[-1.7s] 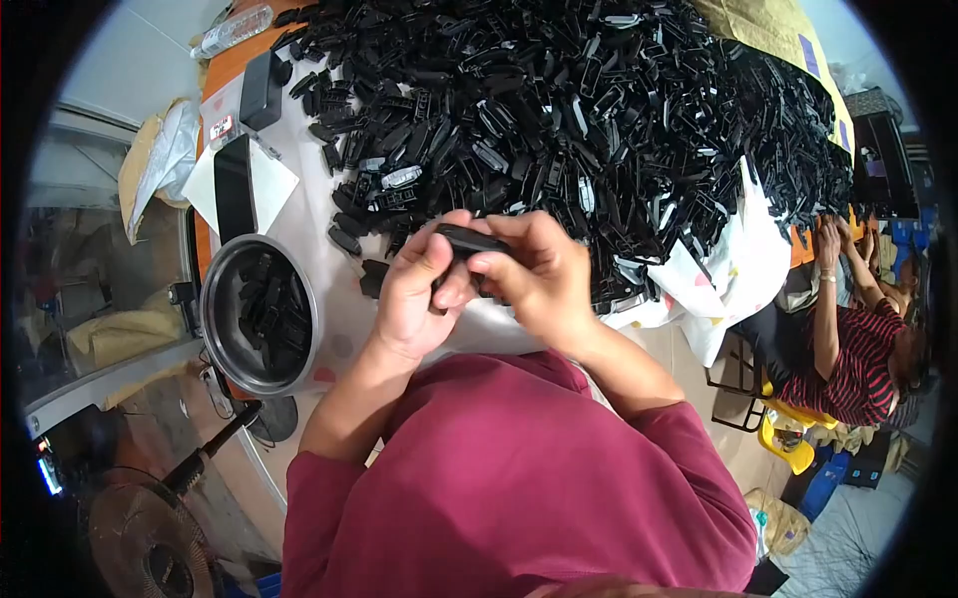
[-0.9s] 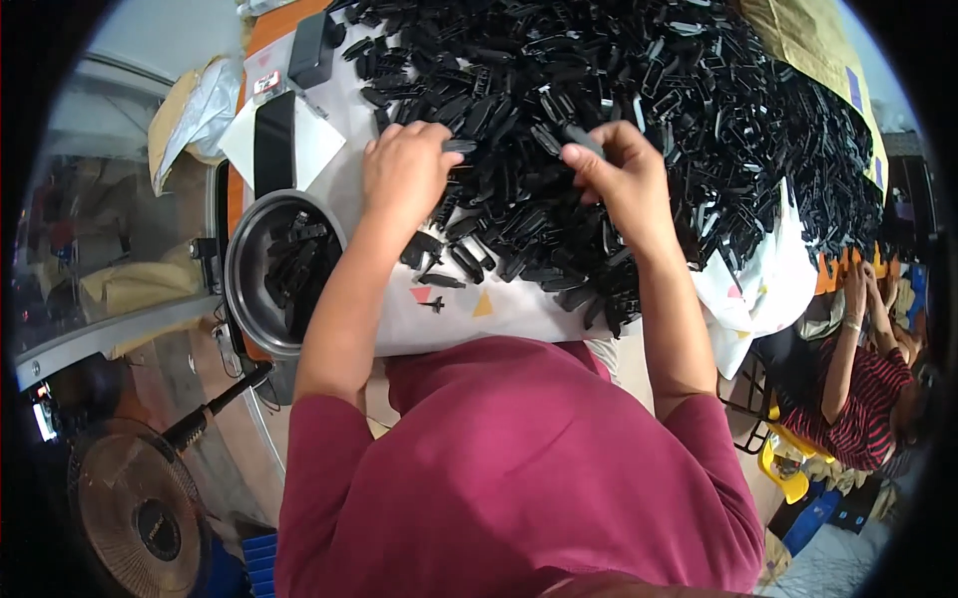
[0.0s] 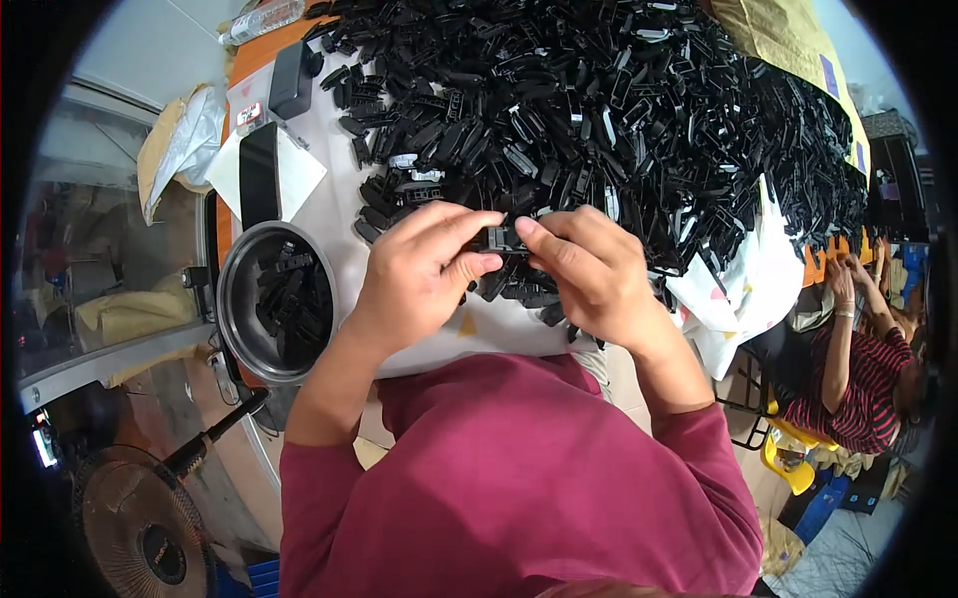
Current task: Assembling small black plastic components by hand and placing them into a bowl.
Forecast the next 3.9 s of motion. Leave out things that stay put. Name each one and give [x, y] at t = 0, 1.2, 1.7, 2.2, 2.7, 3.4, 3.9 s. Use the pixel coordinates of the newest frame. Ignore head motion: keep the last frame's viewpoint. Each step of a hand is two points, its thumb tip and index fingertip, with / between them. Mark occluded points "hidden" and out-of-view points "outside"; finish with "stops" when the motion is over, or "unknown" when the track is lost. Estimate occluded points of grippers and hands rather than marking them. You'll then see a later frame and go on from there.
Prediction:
black plastic clip part: hidden [507, 110] [544, 172] [525, 197] [532, 210] [544, 228] hidden
black plastic clip part: hidden [613, 130] [590, 163] [569, 197] [564, 213] [551, 235] hidden
left hand: [495, 259]/[495, 215] [501, 130]/[498, 110] [540, 194]/[538, 152] [533, 220]/[527, 173] [533, 230]/[532, 184] [534, 232]/[537, 204] [506, 130]/[502, 109]
right hand: [545, 258]/[522, 228] [608, 143]/[619, 122] [578, 179]/[582, 151] [574, 211]/[580, 163] [584, 227]/[578, 188] [541, 254]/[551, 217] [580, 138]/[594, 124]

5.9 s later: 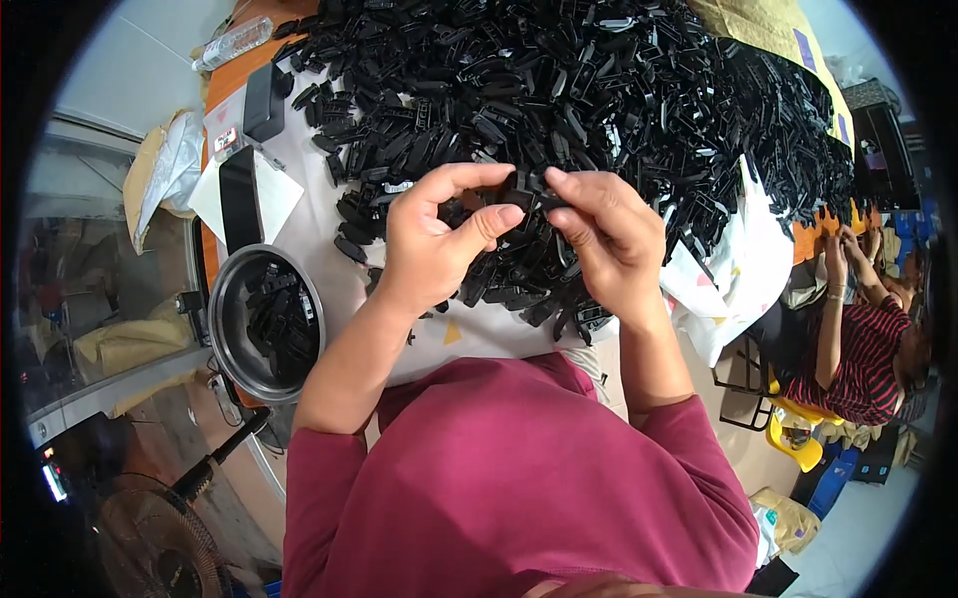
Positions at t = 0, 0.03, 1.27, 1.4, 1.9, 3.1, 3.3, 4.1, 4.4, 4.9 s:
black plastic clip part: hidden hidden [396, 190] [399, 189] [458, 201] [491, 211] [472, 242] hidden hidden hidden
black plastic clip part: hidden hidden hidden [596, 130] [522, 194] [507, 215] [479, 251] hidden hidden hidden
left hand: [518, 218]/[508, 177] [516, 220]/[507, 177] [379, 228]/[372, 205] [395, 215]/[388, 195] [469, 223]/[471, 184] [492, 222]/[496, 192] [444, 240]/[462, 215] [483, 126]/[472, 113] [458, 121]/[461, 112] [462, 132]/[453, 129]
right hand: [554, 216]/[551, 175] [555, 220]/[552, 179] [572, 128]/[592, 118] [574, 134]/[600, 108] [539, 204]/[527, 154] [515, 242]/[515, 212] [486, 263]/[494, 233] [560, 144]/[565, 142] [531, 132]/[538, 122] [504, 122]/[508, 102]

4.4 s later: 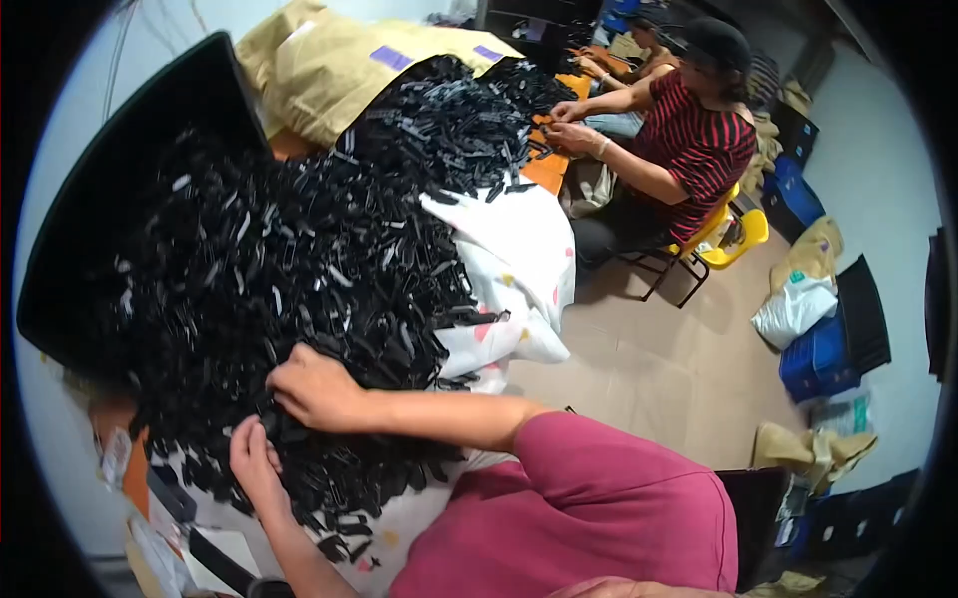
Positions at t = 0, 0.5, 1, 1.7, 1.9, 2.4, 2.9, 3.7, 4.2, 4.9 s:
black plastic clip part: hidden hidden [289, 435] [315, 459] [283, 495] hidden hidden hidden hidden hidden
black plastic clip part: hidden hidden [299, 425] [323, 463] [288, 496] hidden hidden hidden hidden hidden
black plastic clip part: hidden hidden hidden hidden hidden [264, 466] [276, 465] [289, 475] [299, 480] hidden
black plastic clip part: hidden hidden hidden hidden hidden [317, 300] [282, 453] [303, 471] [307, 483] hidden
left hand: [254, 428]/[251, 418] [256, 440]/[251, 443] [306, 444]/[284, 426] [298, 476]/[291, 455] [256, 499]/[265, 486] [270, 469]/[253, 468] [292, 461]/[273, 454] [303, 480]/[278, 464] [283, 498]/[280, 477] [269, 492]/[253, 490]
right hand: [283, 399]/[279, 390] [254, 429]/[246, 412] [317, 421]/[291, 408] [333, 469]/[328, 453] [309, 402]/[318, 388] [313, 314]/[308, 298] [290, 450]/[280, 448] [319, 468]/[289, 463] [318, 482]/[314, 468] [338, 351]/[338, 337]

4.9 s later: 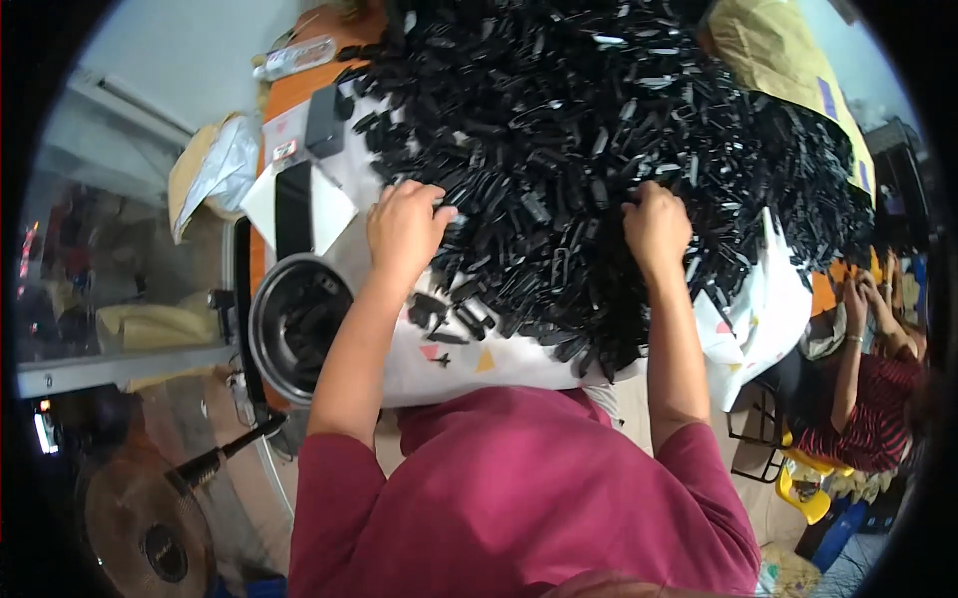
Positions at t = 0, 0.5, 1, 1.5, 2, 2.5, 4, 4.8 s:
black plastic clip part: [448, 200] [521, 229] [535, 242] [551, 240] [572, 249] [568, 263] hidden hidden
black plastic clip part: [633, 196] [563, 217] [559, 244] [581, 244] [592, 258] [573, 274] hidden hidden
black plastic clip part: hidden hidden hidden hidden hidden hidden [502, 220] [590, 252]
black plastic clip part: hidden hidden hidden hidden hidden hidden [582, 223] [620, 261]
left hand: [445, 214]/[432, 197] [527, 244]/[525, 214] [546, 269]/[542, 230] [552, 270]/[548, 226] [568, 273]/[570, 231] [550, 259]/[559, 238] [507, 238]/[512, 210] [593, 281]/[589, 236]
right hand: [631, 207]/[643, 199] [563, 225]/[562, 198] [568, 257]/[561, 225] [593, 257]/[593, 226] [598, 273]/[601, 237] [562, 286]/[574, 259] [579, 246]/[579, 203] [635, 275]/[640, 244]

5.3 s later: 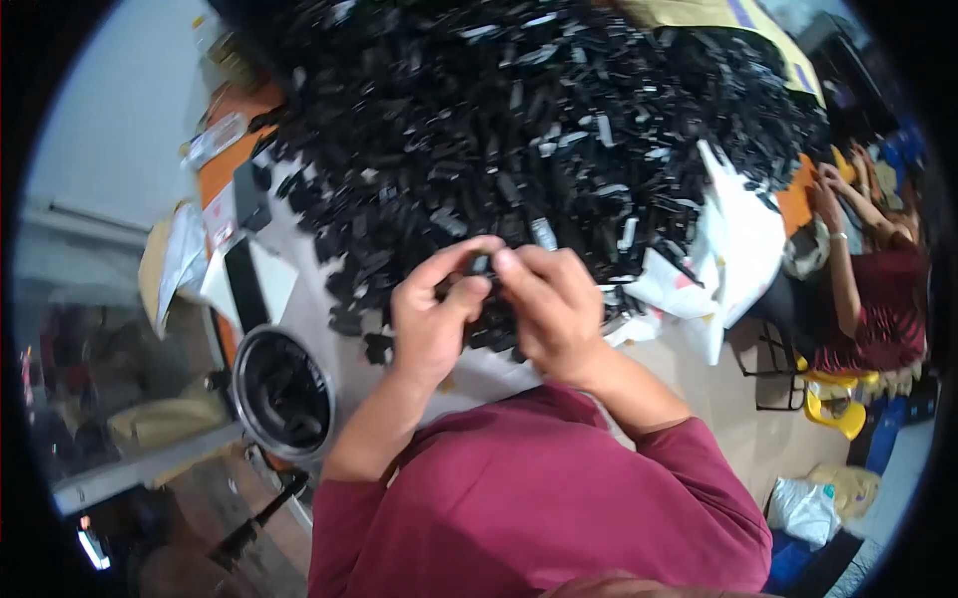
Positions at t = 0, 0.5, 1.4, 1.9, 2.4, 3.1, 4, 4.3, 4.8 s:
black plastic clip part: [477, 265] [395, 291] [384, 267] [410, 305] hidden hidden hidden hidden hidden
black plastic clip part: [494, 269] [395, 298] [384, 271] [410, 309] hidden hidden hidden hidden hidden
black plastic clip part: hidden hidden [397, 211] [431, 242] [442, 264] [459, 272] hidden hidden hidden
black plastic clip part: hidden hidden [503, 191] [482, 223] [473, 259] [478, 272] hidden hidden hidden
left hand: [481, 279]/[479, 247] [364, 269]/[382, 271] [399, 221]/[392, 207] [417, 234]/[421, 225] [458, 284]/[454, 246] [463, 289]/[458, 250] [280, 361]/[258, 349] [373, 284]/[363, 274] [391, 264]/[376, 258]
right hand: [516, 286]/[498, 258] [482, 250]/[493, 228] [515, 201]/[516, 185] [487, 246]/[484, 206] [495, 274]/[491, 242] [494, 291]/[475, 264] [552, 190]/[572, 174] [557, 178]/[565, 168] [530, 217]/[529, 191]

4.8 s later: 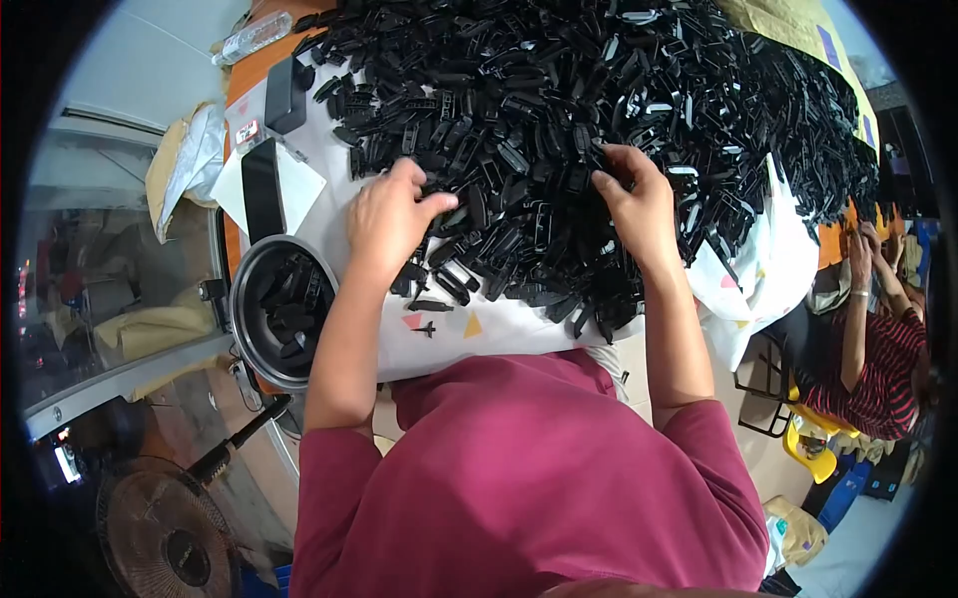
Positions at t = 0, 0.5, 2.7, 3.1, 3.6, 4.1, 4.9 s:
black plastic clip part: hidden [413, 158] [406, 271] hidden hidden hidden hidden
black plastic clip part: [611, 166] [589, 149] [416, 276] hidden hidden hidden hidden
black plastic clip part: hidden hidden hidden [425, 170] [477, 187] [481, 177] [490, 201]
left hand: [439, 187]/[423, 178] [422, 165]/[408, 145] [393, 270]/[401, 251] [400, 210]/[387, 198] [378, 212]/[364, 213] [375, 198]/[361, 176] [434, 211]/[428, 182]
right hand: [604, 173]/[608, 147] [583, 165]/[587, 141] [440, 253]/[443, 231] [431, 168]/[429, 152] [479, 208]/[486, 179] [493, 188]/[493, 174] [497, 222]/[504, 180]

